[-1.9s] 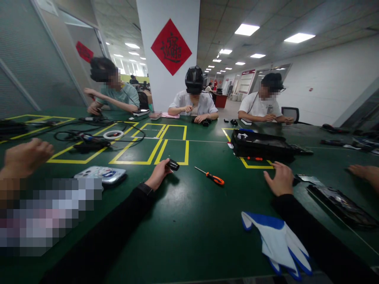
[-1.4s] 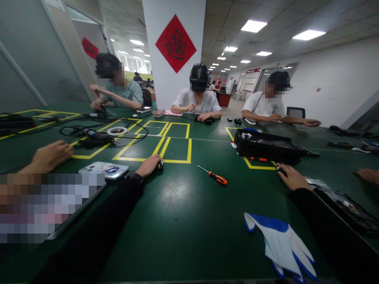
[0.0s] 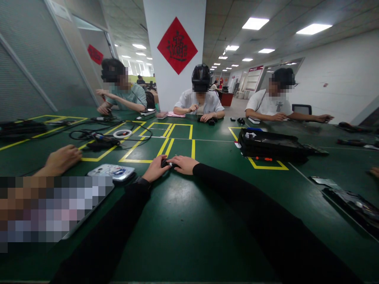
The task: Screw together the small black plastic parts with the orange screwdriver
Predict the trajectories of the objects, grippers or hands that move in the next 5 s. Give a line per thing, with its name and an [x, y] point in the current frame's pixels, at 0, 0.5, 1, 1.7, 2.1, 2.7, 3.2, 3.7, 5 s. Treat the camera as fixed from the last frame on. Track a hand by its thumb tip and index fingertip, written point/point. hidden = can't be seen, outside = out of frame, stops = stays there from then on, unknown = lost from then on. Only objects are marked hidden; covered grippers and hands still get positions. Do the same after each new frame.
orange and black screwdriver: hidden hidden hidden hidden hidden [218, 175] [217, 180] [218, 182] [209, 183]
round black plastic connector: hidden hidden [186, 166] [190, 170] [194, 176] [195, 166] [196, 167] [197, 167] [194, 167]
left hand: [171, 166]/[168, 157] [170, 167]/[167, 156] [173, 168]/[171, 158] [186, 169]/[189, 160] [197, 175]/[199, 168] [199, 165]/[200, 163] [198, 168]/[201, 161] [201, 166]/[203, 162] [197, 165]/[198, 163]
right hand: [176, 169]/[168, 162] [175, 171]/[169, 161] [185, 175]/[179, 158] [191, 177]/[188, 170] [197, 180]/[191, 172] [219, 177]/[218, 175] [219, 177]/[216, 178] [219, 179]/[217, 177] [210, 181]/[209, 182]

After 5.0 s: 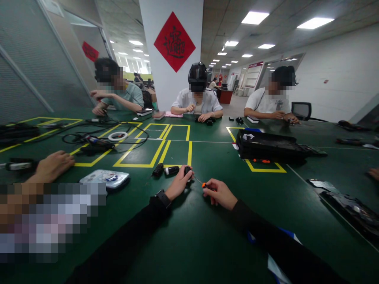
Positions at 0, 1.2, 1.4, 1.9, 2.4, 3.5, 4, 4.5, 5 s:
orange and black screwdriver: [205, 187] [211, 185] [211, 185] [215, 183] [215, 184] [209, 184] stops
left hand: [191, 171]/[192, 169] [194, 179]/[195, 172] [194, 179]/[194, 171] [195, 179]/[195, 171] [197, 181]/[198, 172] [193, 176]/[193, 171] [196, 178]/[196, 176] stops
right hand: [204, 188]/[204, 188] [210, 187]/[208, 184] [211, 185]/[209, 185] [214, 186]/[217, 180] [215, 188]/[218, 181] [212, 184]/[209, 188] [209, 189]/[210, 189] [210, 188]/[209, 186] [211, 188]/[209, 184]

